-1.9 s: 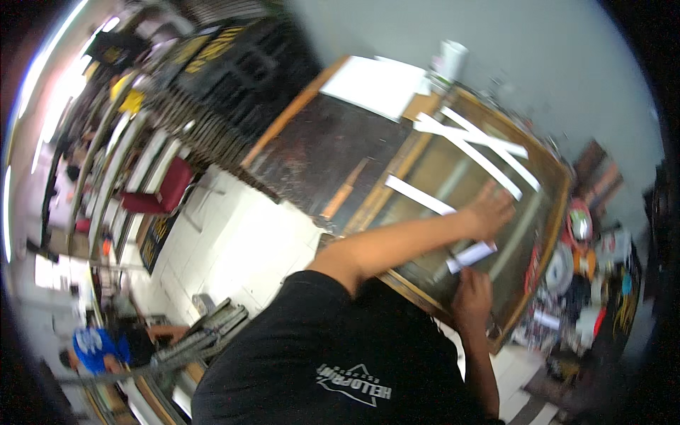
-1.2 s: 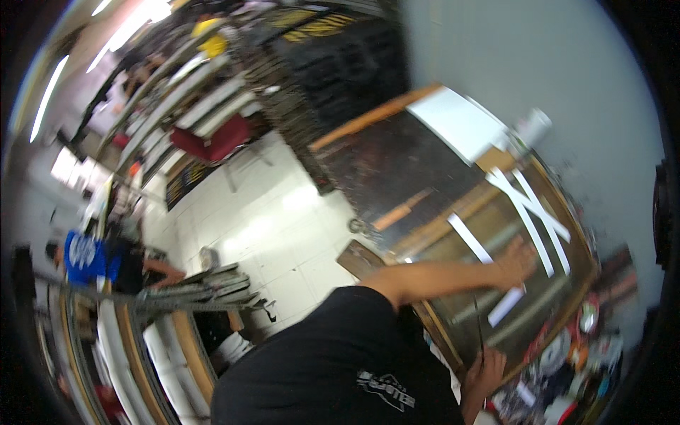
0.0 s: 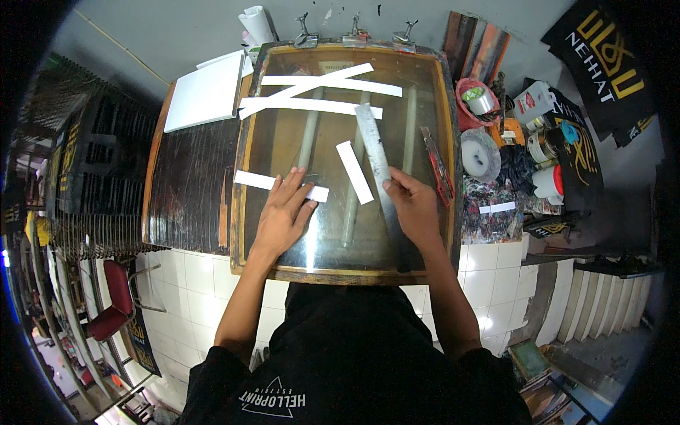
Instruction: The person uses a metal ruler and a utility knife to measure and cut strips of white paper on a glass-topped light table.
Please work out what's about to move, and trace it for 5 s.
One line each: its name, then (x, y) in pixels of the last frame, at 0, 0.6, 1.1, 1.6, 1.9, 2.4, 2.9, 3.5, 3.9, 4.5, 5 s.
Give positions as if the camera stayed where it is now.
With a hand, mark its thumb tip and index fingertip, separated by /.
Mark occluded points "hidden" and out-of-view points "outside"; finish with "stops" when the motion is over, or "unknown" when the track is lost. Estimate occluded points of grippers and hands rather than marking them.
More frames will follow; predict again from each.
metal ruler: (380, 172) (356, 183) (359, 188) (357, 183) (356, 181) (355, 183) (354, 185) (355, 189) (353, 197) (354, 186) (354, 184)
left hand: (311, 204)/(310, 182) (344, 177)/(337, 147) (347, 180)/(341, 148) (349, 186)/(341, 150) (350, 185)/(341, 151) (349, 191)/(341, 155) stops
right hand: (388, 185)/(389, 170) (358, 184)/(361, 175) (374, 220)/(380, 202) (371, 248)/(370, 223) (369, 238)/(368, 212) (368, 247)/(366, 219) (367, 252)/(365, 223) (369, 253)/(367, 229) (369, 252)/(367, 229) (366, 254)/(365, 225) (370, 250)/(366, 225)

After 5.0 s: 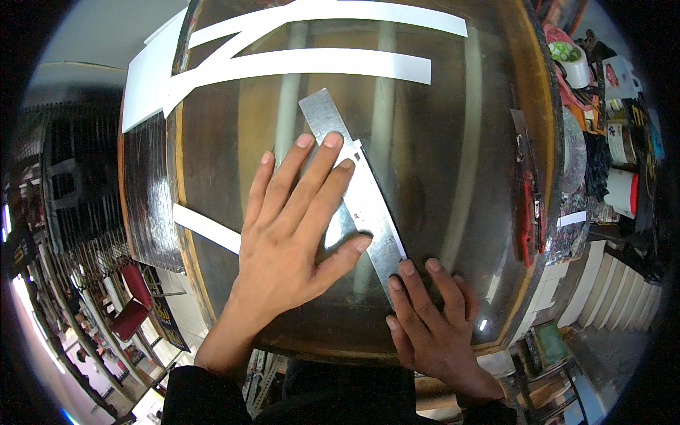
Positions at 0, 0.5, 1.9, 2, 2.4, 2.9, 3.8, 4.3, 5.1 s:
right hand: (396, 321)/(392, 284) (398, 320)/(394, 284) (399, 325)/(396, 293) (399, 324)/(395, 292) (399, 324)/(396, 292) (400, 321)/(396, 293) stops

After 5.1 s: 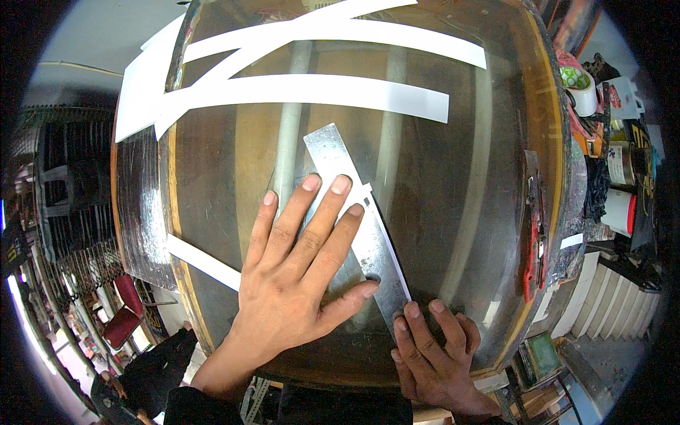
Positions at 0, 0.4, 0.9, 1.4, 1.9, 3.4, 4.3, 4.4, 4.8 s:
metal ruler: (376, 257) (376, 258) (375, 258) (375, 258) (374, 256) (375, 253) (386, 265) stops
red utility knife: (533, 233) (533, 233) (533, 233) (533, 233) (533, 233) (533, 233) (533, 233) (533, 233) (523, 204)

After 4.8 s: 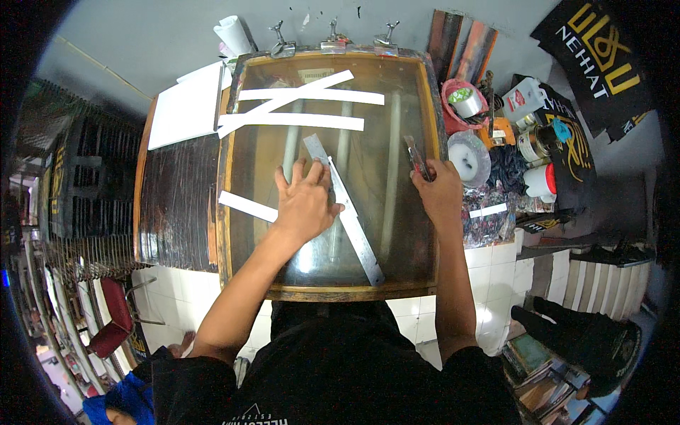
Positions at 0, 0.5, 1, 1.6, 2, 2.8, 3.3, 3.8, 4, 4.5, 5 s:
metal ruler: (344, 207) (345, 207) (342, 206) (338, 200) (340, 200) (344, 206) (343, 208) (326, 226) (325, 222) stops
red utility knife: (422, 170) (395, 191) (350, 190) (344, 195) (354, 213) (373, 250) (379, 247) (403, 207) stops
left hand: (339, 205)/(324, 169) (341, 207)/(326, 169) (341, 207)/(327, 169) (335, 207)/(326, 171) (339, 207)/(327, 171) (337, 204)/(322, 172) (338, 204)/(324, 171) (327, 200)/(310, 163) (333, 191)/(318, 156) (329, 190)/(330, 153) (326, 187)/(327, 151)
right hand: (413, 174)/(430, 164) (391, 190)/(387, 177) (351, 194)/(355, 164) (345, 210)/(351, 171) (357, 227)/(358, 186) (376, 267)/(377, 231) (385, 263)/(389, 229) (406, 217)/(411, 186) (408, 214)/(415, 184) (391, 219)/(403, 190) (358, 231)/(362, 212)

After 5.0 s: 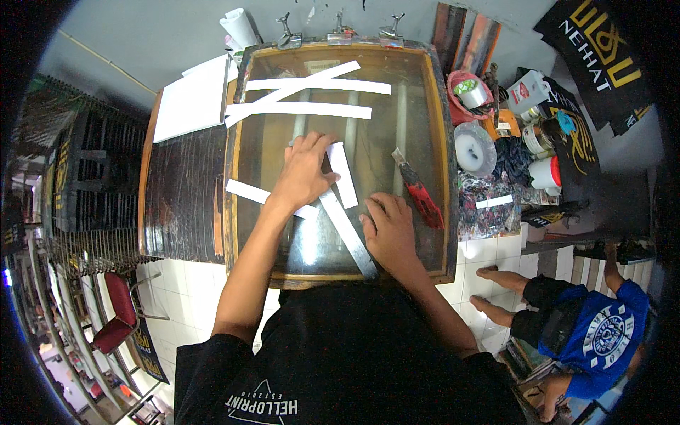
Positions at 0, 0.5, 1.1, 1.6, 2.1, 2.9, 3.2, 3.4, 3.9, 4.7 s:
short white paper strip: (343, 175) (344, 176) (344, 176) (349, 167) (352, 190) (352, 216) (360, 216) (364, 216) (355, 222) (352, 227)
left hand: (334, 175)/(335, 139) (335, 175)/(335, 139) (336, 171)/(336, 141) (336, 160)/(321, 150) (352, 198)/(355, 195) (353, 198)/(353, 188) (356, 205)/(361, 193) (357, 205)/(362, 194) (359, 207)/(359, 180) (352, 207)/(355, 185)
right hand: (366, 219)/(370, 200) (367, 217)/(370, 200) (361, 209)/(361, 191) (375, 194)/(373, 185) (377, 178)/(372, 173) (370, 198)/(363, 196) (365, 199)/(360, 197) (366, 201)/(363, 198) (375, 193)/(370, 190) (372, 199)/(371, 184)

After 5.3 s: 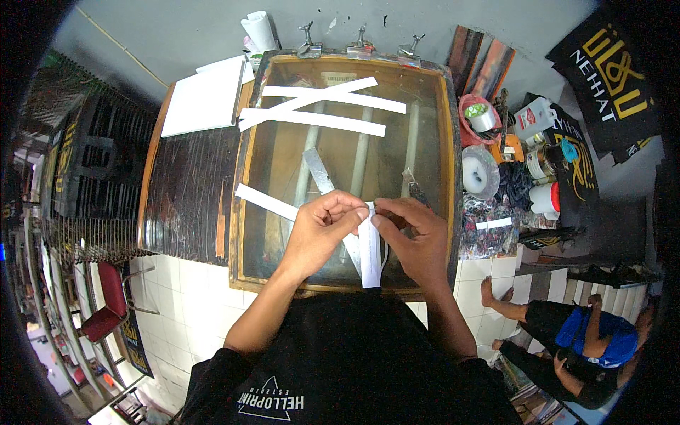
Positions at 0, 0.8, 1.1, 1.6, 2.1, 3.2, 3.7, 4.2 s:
short white paper strip: (370, 244) (359, 245) (363, 244) (363, 242) (357, 233) (357, 232) (369, 240) (329, 155)
left hand: (364, 214)/(366, 211) (362, 225)/(366, 215) (363, 223)/(364, 217) (360, 222)/(363, 221) (356, 218)/(357, 217) (360, 216)/(361, 185) (362, 196)/(372, 207) (296, 132)/(313, 134)
right hand: (379, 218)/(378, 210) (379, 224)/(378, 218) (379, 224)/(379, 219) (377, 226)/(378, 219) (373, 225)/(372, 214) (381, 210)/(382, 202) (377, 226)/(373, 218) (457, 235)/(464, 225)

